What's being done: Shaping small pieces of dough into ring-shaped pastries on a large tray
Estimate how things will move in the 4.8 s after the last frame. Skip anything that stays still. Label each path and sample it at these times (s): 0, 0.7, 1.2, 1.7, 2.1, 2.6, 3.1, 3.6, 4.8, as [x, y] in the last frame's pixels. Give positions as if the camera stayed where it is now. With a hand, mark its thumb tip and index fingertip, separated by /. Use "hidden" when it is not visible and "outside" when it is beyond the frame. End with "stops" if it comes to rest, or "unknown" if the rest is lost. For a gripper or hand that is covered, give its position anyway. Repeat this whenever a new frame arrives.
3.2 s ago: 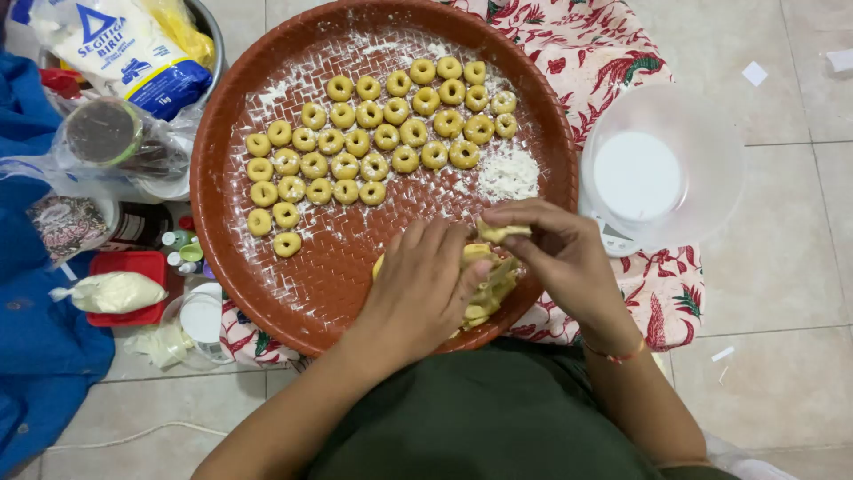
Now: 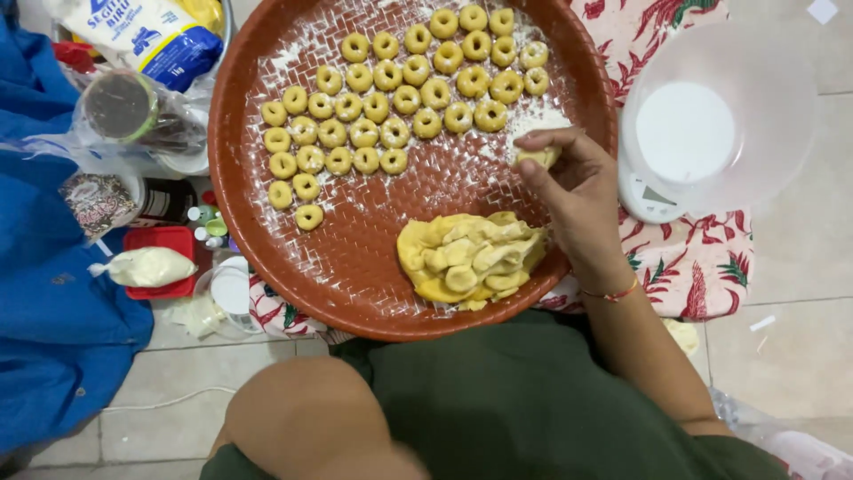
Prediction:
small piece of yellow dough: [536, 157] [502, 184] [490, 204] [552, 258] [716, 115] [694, 102] [680, 122] [668, 140] [461, 193]
right hand: [517, 157]/[523, 139] [494, 191]/[482, 167] [486, 205]/[483, 193] [572, 235]/[565, 227] [706, 125]/[699, 105] [688, 122]/[677, 97] [703, 141]/[699, 110] [662, 181]/[687, 114] [453, 213]/[456, 177]

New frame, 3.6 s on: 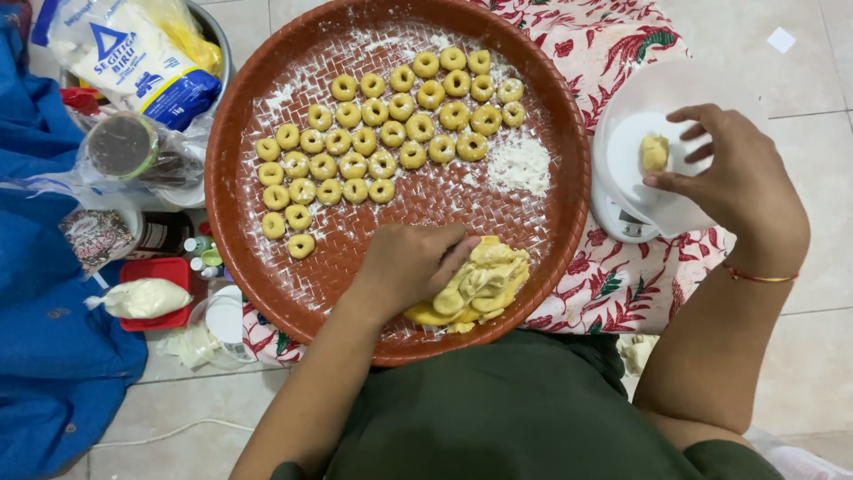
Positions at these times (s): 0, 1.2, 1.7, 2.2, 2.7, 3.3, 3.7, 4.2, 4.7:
small piece of yellow dough: [653, 152] [453, 208] [453, 214] [459, 222] [464, 275] [453, 218] [445, 212] [451, 217] [459, 231]
left hand: [469, 238]/[446, 253] [446, 211]/[438, 219] [441, 211]/[448, 209] [469, 236]/[461, 211] [462, 271]/[489, 275] [443, 229]/[460, 222] [445, 223]/[448, 208] [446, 225]/[453, 217] [459, 234]/[456, 250]
right hand: [649, 192]/[670, 127] [444, 227]/[447, 193] [455, 228]/[460, 201] [461, 216]/[467, 221] [527, 240]/[523, 251] [483, 270]/[479, 266] [441, 315]/[445, 297] [447, 305]/[440, 304] [454, 250]/[454, 206]

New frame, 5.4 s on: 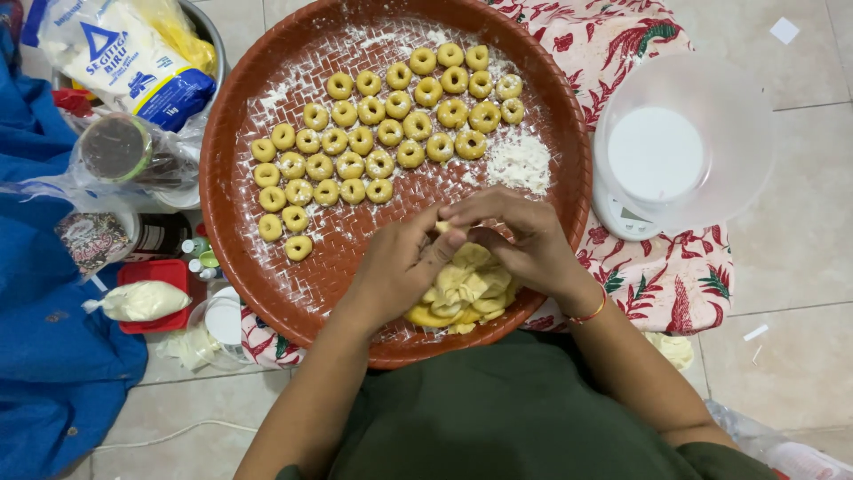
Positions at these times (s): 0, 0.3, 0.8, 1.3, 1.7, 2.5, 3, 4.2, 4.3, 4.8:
small piece of yellow dough: [445, 227] [450, 224] [452, 230] [460, 244] [459, 259] [446, 237] [454, 221] [502, 163] [500, 169] [526, 154]
left hand: [460, 234]/[456, 237] [462, 238]/[454, 247] [464, 240]/[453, 222] [469, 250]/[461, 266] [467, 266]/[447, 266] [457, 248]/[444, 253] [455, 234]/[451, 241] [459, 228]/[435, 253] [459, 230]/[434, 253] [449, 227]/[434, 243]
right hand: [460, 231]/[451, 219] [471, 223]/[461, 213] [453, 238]/[456, 214] [473, 244]/[479, 237] [484, 230]/[474, 235] [496, 247]/[487, 242] [473, 248]/[468, 205] [498, 167]/[488, 151] [506, 161]/[488, 162] [513, 151]/[505, 152]

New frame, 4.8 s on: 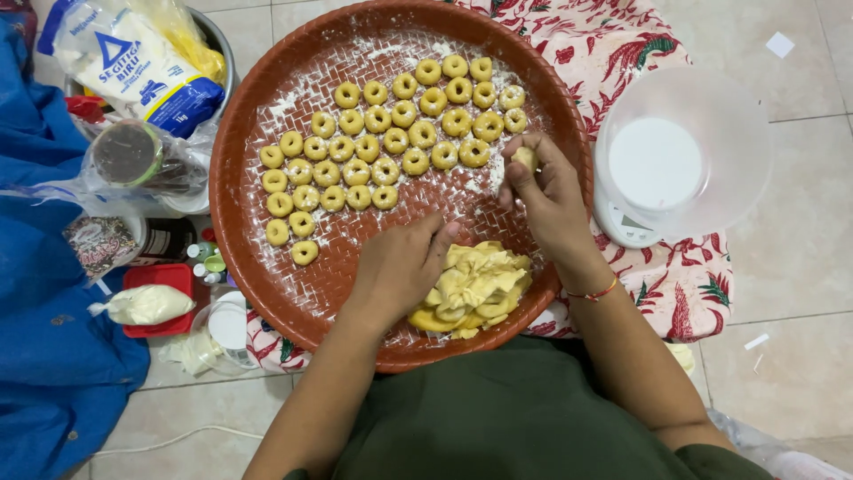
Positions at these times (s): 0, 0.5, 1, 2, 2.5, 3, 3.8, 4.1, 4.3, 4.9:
small piece of yellow dough: [524, 159] [528, 165] [541, 159] [475, 174] [495, 179] [510, 163] [539, 173] [527, 173] [529, 177] [530, 182]
right hand: [512, 156]/[504, 157] [528, 148]/[517, 170] [536, 153]/[529, 139] [479, 175]/[462, 164] [494, 160]/[480, 187] [503, 160]/[489, 187] [526, 163]/[511, 165] [520, 166]/[510, 158] [523, 165]/[508, 158] [557, 168]/[516, 186]

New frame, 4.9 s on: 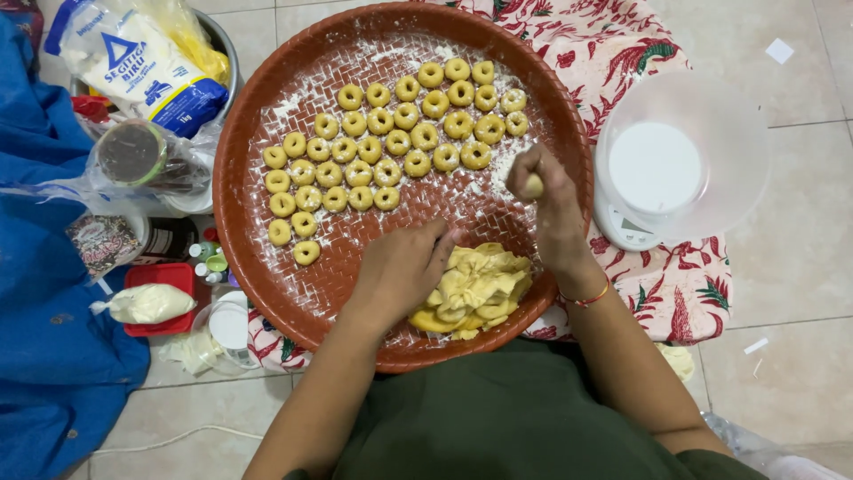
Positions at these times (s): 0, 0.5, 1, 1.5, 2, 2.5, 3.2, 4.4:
small piece of yellow dough: [532, 185] [476, 211] [455, 220] [450, 221] [452, 225] [457, 232] [460, 230] [450, 220]
left hand: [450, 239]/[439, 247] [453, 227]/[443, 241] [456, 232]/[448, 220] [444, 232]/[448, 225] [459, 237]/[442, 245] [456, 235]/[447, 255] [457, 237]/[442, 240] [449, 225]/[442, 222]
right hand: [558, 171]/[517, 189] [472, 219]/[465, 211] [463, 227]/[457, 210] [461, 237]/[460, 211] [462, 239]/[459, 211] [455, 251]/[451, 216] [458, 246]/[458, 218] [463, 236]/[453, 210]

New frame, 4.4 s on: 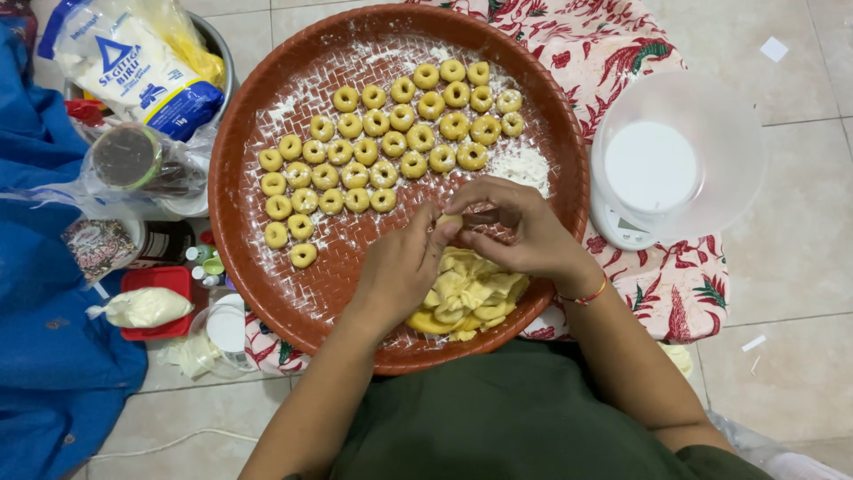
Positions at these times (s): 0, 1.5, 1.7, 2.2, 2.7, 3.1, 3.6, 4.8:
small piece of yellow dough: [449, 221] [457, 218] [456, 222] [460, 231] [459, 229] [469, 231] [463, 224] [455, 217]
left hand: [448, 226]/[441, 223] [459, 232]/[456, 228] [461, 232]/[457, 232] [466, 244]/[455, 239] [457, 228]/[451, 263] [460, 226]/[459, 259] [456, 219]/[462, 244] [463, 224]/[458, 210]
right hand: [462, 237]/[452, 211] [471, 218]/[470, 207] [464, 232]/[458, 213] [466, 246]/[458, 219] [455, 253]/[450, 211] [459, 236]/[450, 221] [460, 243]/[447, 208] [452, 221]/[451, 197]

